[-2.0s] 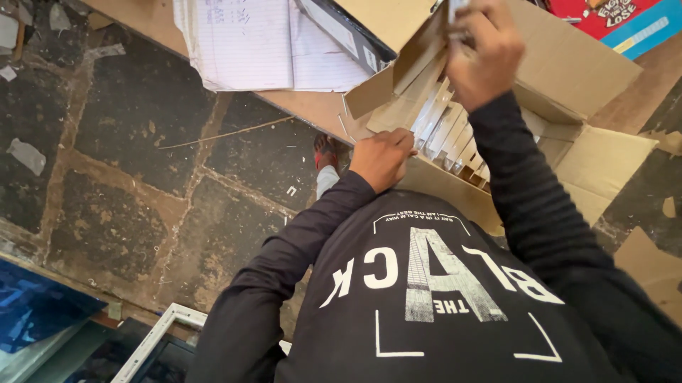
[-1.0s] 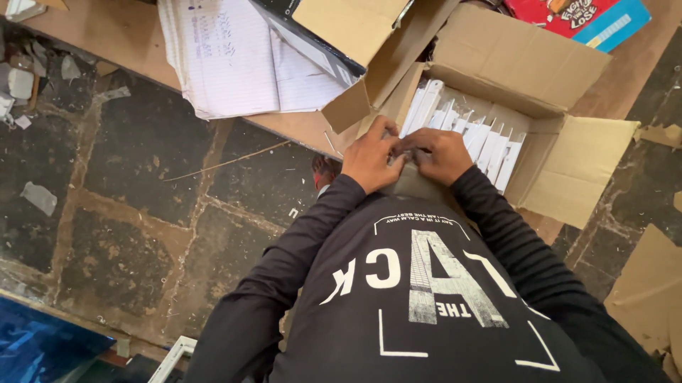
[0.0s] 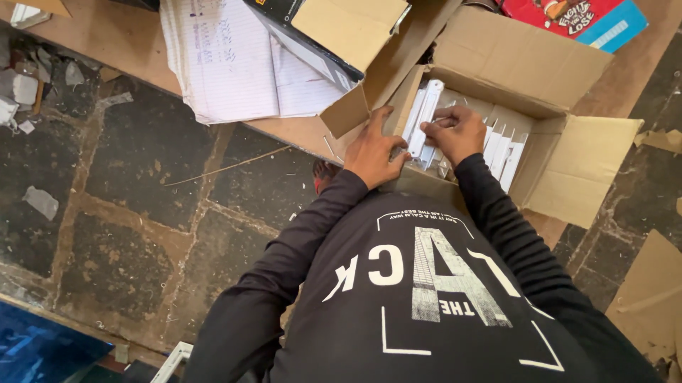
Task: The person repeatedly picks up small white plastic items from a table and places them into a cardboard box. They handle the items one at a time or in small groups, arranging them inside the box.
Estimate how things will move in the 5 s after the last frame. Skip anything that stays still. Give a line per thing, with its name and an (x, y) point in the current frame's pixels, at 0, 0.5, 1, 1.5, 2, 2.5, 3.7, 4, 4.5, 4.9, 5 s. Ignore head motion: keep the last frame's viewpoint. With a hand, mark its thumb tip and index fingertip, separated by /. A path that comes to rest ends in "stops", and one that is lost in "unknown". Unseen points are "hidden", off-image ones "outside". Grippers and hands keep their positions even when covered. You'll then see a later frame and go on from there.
white plastic piece in clear wrapper: hidden hidden hidden hidden hidden (399, 53) (462, 137) (439, 131) (427, 124) (423, 120) (423, 119)
left hand: (406, 157)/(403, 149) (406, 158)/(404, 150) (406, 161)/(421, 138) (409, 166)/(413, 155) (409, 167)/(409, 164) (413, 169)/(414, 164) (412, 165)/(417, 159) (412, 164)/(415, 158) (431, 167)/(417, 149) (422, 140)/(408, 141) (422, 128)/(411, 130)
right hand: (424, 125)/(432, 117) (434, 125)/(434, 128) (429, 130)/(433, 124) (438, 23)/(431, 9) (387, 25)/(389, 10) (421, 46)/(413, 26) (458, 142)/(465, 137) (439, 132)/(447, 117) (428, 133)/(444, 105) (432, 135)/(445, 110) (434, 134)/(448, 109)

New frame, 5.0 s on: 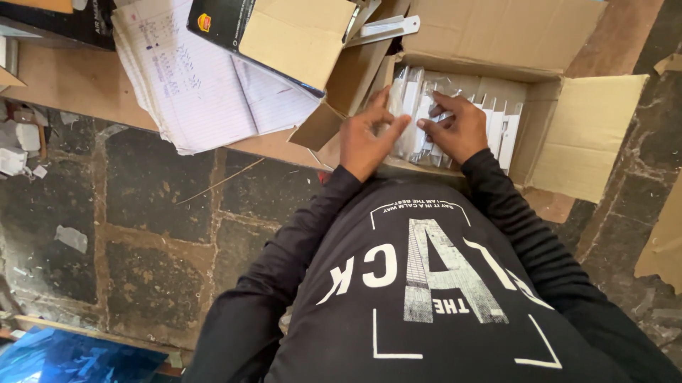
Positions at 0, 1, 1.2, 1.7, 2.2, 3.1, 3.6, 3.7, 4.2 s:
white plastic strip with end holes: (384, 30) (384, 30) (367, 34) (373, 42) (382, 40) (459, 103) (427, 119) stops
left hand: (406, 119)/(396, 121) outside (353, 53)/(333, 37) (345, 70)/(333, 45) (356, 67)/(356, 56) (412, 87)/(415, 79) (355, 57)/(327, 17) (353, 65)/(326, 20) (354, 71)/(352, 49)
right hand: (422, 122)/(435, 94) (428, 132)/(442, 111) (429, 129)/(445, 106) (440, 125)/(455, 103) (436, 129)/(452, 104) (443, 120)/(450, 98) (428, 131)/(435, 100) (425, 131)/(432, 104) (430, 135)/(437, 124)

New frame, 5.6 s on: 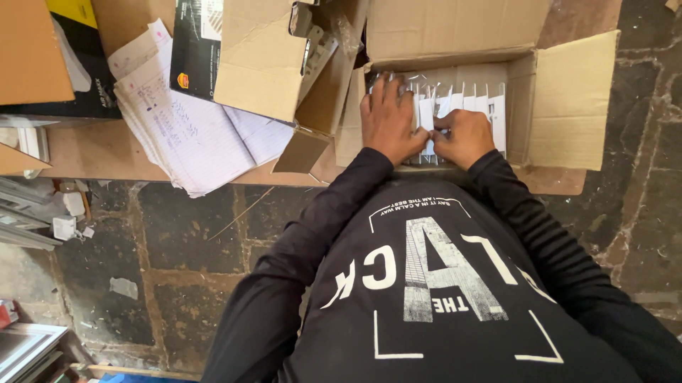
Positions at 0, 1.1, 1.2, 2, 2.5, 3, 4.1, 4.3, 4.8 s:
white plastic piece in clear wrapper: hidden hidden hidden (347, 55) (422, 112) (472, 84) (446, 103) (451, 106) hidden
large bundle of white plastic pieces: hidden hidden hidden hidden hidden hidden (427, 126) (421, 131) (419, 112)
left hand: (419, 131)/(408, 95) (343, 83)/(310, 44) (340, 87)/(308, 47) (355, 80)/(342, 62) (427, 113)/(419, 101) (445, 101)/(435, 94) (425, 132)/(392, 104) (395, 125)/(391, 112) (422, 124)/(374, 95)
right hand: (433, 137)/(437, 123) (447, 122)/(457, 112) (457, 115)/(467, 106) (442, 120)/(452, 106) (438, 115)/(449, 87) (460, 116)/(463, 108) (437, 120)/(483, 88) (427, 115)/(473, 86) (414, 123)/(437, 92)

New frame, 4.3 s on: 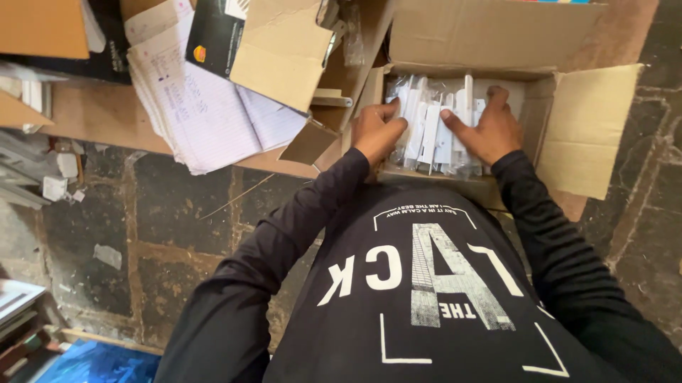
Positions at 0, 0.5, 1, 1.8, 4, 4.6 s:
large bundle of white plastic pieces: (437, 133) (435, 113) (442, 120) (467, 122) outside outside
small bunch of wrapped white plastic pieces: hidden hidden hidden (398, 114) (450, 115) (448, 132)
left hand: (411, 124)/(407, 111) (435, 126)/(390, 91) (439, 103)/(417, 101) (460, 141)/(444, 106) (437, 137)/(441, 99) (443, 165)/(461, 127)
right hand: (442, 117)/(492, 94) (428, 124)/(455, 96) (441, 118)/(438, 103) (456, 127)/(457, 105) outside (484, 148)/(456, 95)

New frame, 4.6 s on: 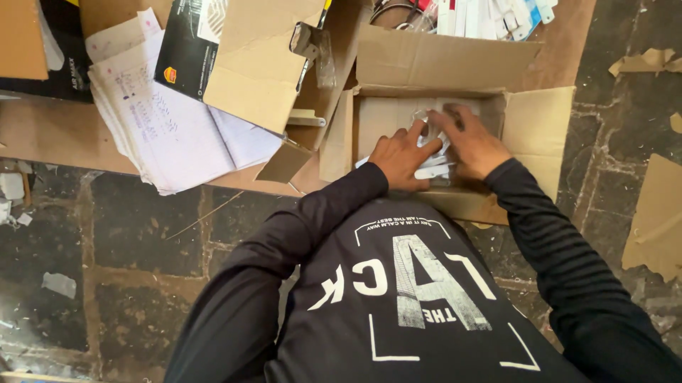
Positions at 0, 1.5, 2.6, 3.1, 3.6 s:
small bunch of wrapped white plastic pieces: (428, 151) (387, 97) hidden hidden hidden
white plastic latch piece: hidden (421, 148) (412, 160) (425, 142) (431, 137)
left hand: (425, 181)/(439, 146) (392, 99)/(385, 92) unknown
right hand: (459, 165)/(433, 117) (442, 157)/(441, 127) (414, 176)/(416, 142) (428, 162)/(429, 131) (426, 138)/(445, 107)

